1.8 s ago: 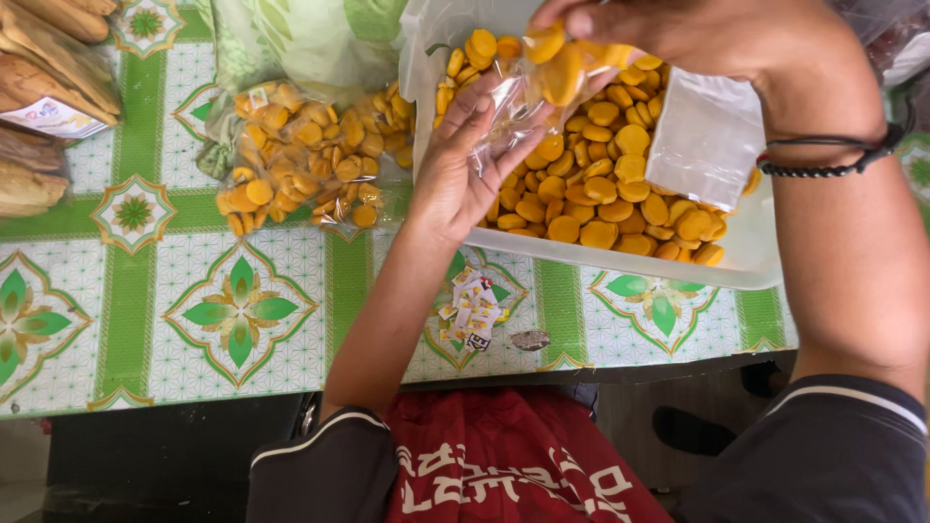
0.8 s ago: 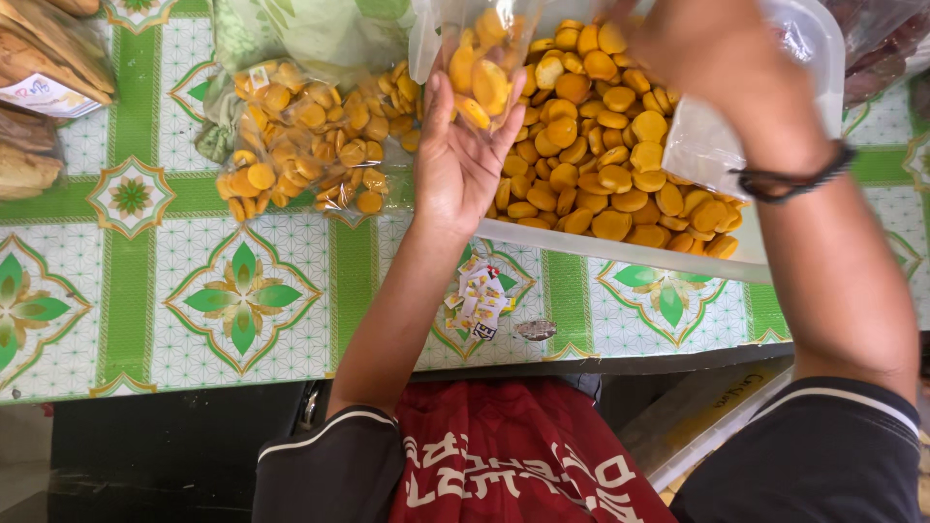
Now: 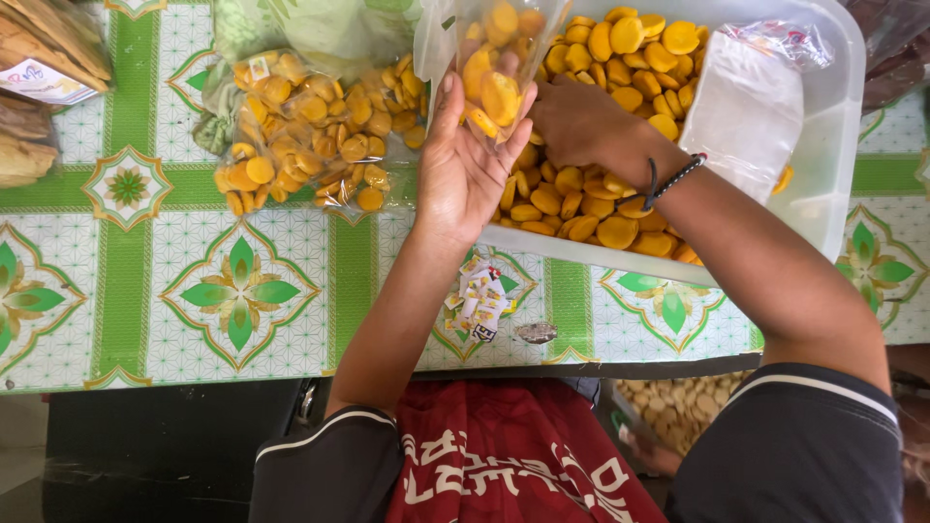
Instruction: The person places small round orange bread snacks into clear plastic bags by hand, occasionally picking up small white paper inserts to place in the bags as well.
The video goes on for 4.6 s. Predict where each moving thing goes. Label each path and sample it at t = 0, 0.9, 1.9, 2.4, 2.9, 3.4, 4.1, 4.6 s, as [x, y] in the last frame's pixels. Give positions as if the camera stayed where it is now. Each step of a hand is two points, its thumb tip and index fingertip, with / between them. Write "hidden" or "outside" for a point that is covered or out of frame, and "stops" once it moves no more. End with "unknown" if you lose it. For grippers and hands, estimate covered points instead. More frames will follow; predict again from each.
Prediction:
clear plastic snack bag: [497, 65] [501, 64] [500, 64] [501, 67] [495, 66] [558, 67] [531, 70] [526, 69]
handful of round orange snacks: hidden hidden hidden [564, 132] [588, 65] outside [617, 19] [622, 20]
left hand: [445, 83]/[479, 57] [453, 86]/[481, 60] [450, 90]/[473, 64] [452, 91]/[478, 68] [444, 94]/[455, 57] [485, 95]/[499, 50] [466, 88]/[478, 43] [467, 92]/[473, 41]
right hand: [555, 147]/[530, 118] [553, 118]/[549, 114] [543, 147]/[536, 131] [548, 156]/[526, 126] [583, 94]/[560, 57] [705, 16]/outside [659, 10]/outside [648, 20]/[613, 6]

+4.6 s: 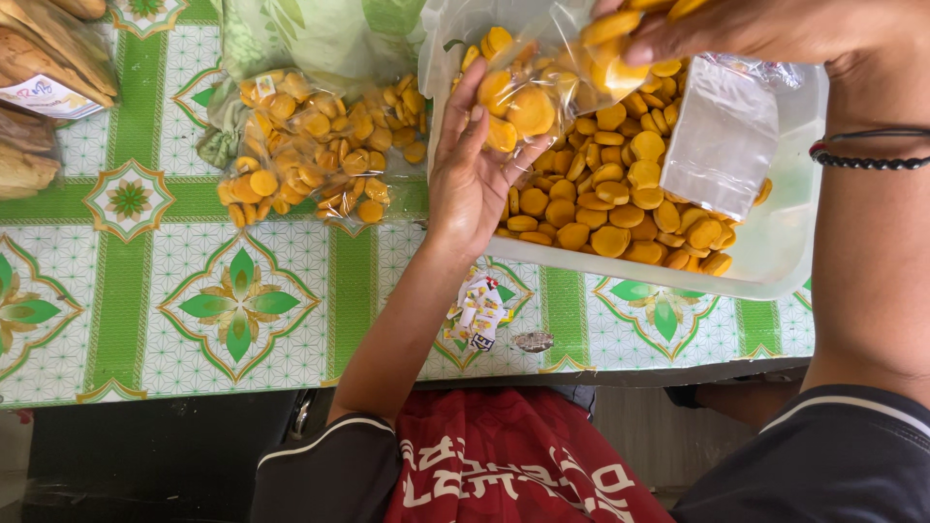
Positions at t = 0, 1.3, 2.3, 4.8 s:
clear plastic snack bag: [532, 87] [505, 129] [535, 140] [331, 129]
left hand: [475, 108]/[481, 61] [460, 99]/[496, 70] [469, 99]/[501, 77] [476, 123]/[482, 137]
right hand: [646, 44]/[613, 31] [644, 109]/[641, 91] [524, 278]/[527, 274] [339, 56]/[358, 67]

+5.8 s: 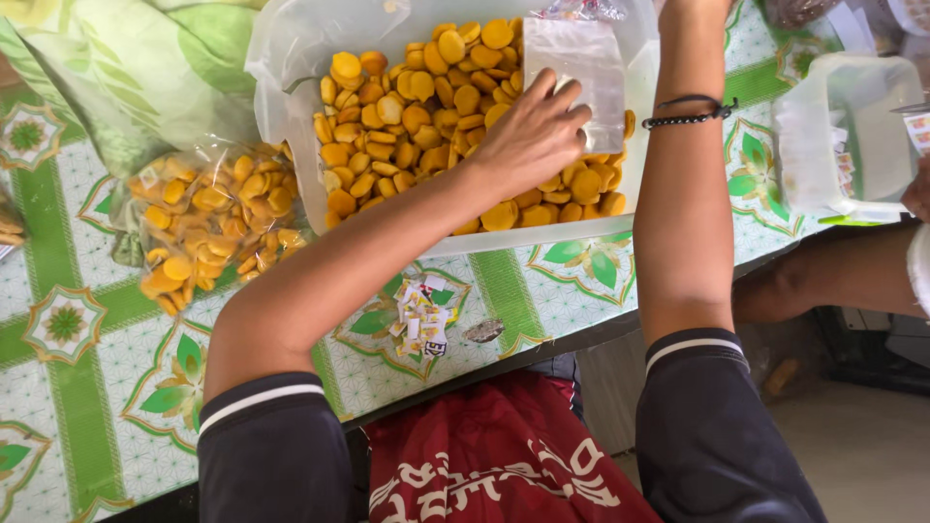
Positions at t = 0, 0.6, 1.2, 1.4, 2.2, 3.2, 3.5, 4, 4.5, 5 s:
clear plastic snack bag: [574, 80] [555, 67] [505, 75] [514, 100] [521, 17] [408, 34] [445, 41] [447, 41] [454, 44] [455, 46]
left hand: [565, 143]/[557, 145] [550, 3]/[513, 31] outside/[479, 3] outside outside [327, 46]/[350, 48] [354, 48]/[370, 57] [358, 53]/[374, 56] [363, 54]/[378, 58] [367, 55]/[382, 56]
right hand: [612, 0]/[621, 5] outside outside outside [505, 40]/[501, 53] [516, 193]/[468, 159] [513, 181]/[477, 162] [530, 168]/[500, 167] [557, 171]/[504, 161] [549, 167]/[505, 145]

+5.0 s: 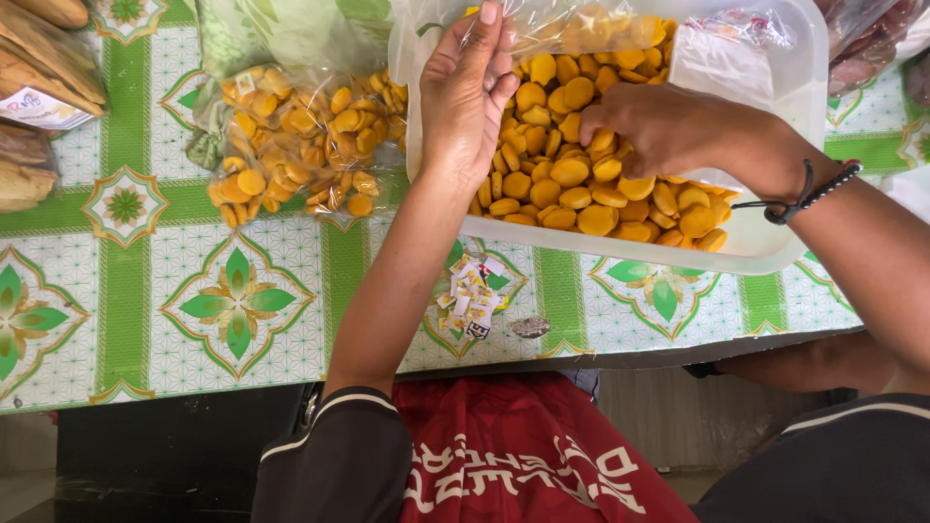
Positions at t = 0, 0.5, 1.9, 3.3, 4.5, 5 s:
clear plastic snack bag: [578, 29] [560, 34] [505, 32] [514, 40] [525, 35] [557, 31]
handful of round orange snacks: [613, 150] hidden [500, 32] [496, 45] [497, 43] [513, 40]
handful of round orange snacks: hidden hidden hidden [581, 186] [672, 28] [627, 30]
left hand: [487, 18]/[497, 23] [484, 24]/[491, 15] [448, 22]/outside [456, 31]/[484, 2] [457, 36]/[476, 1] [480, 33]/outside
right hand: [628, 175]/[589, 143] [733, 87]/[723, 2] unknown

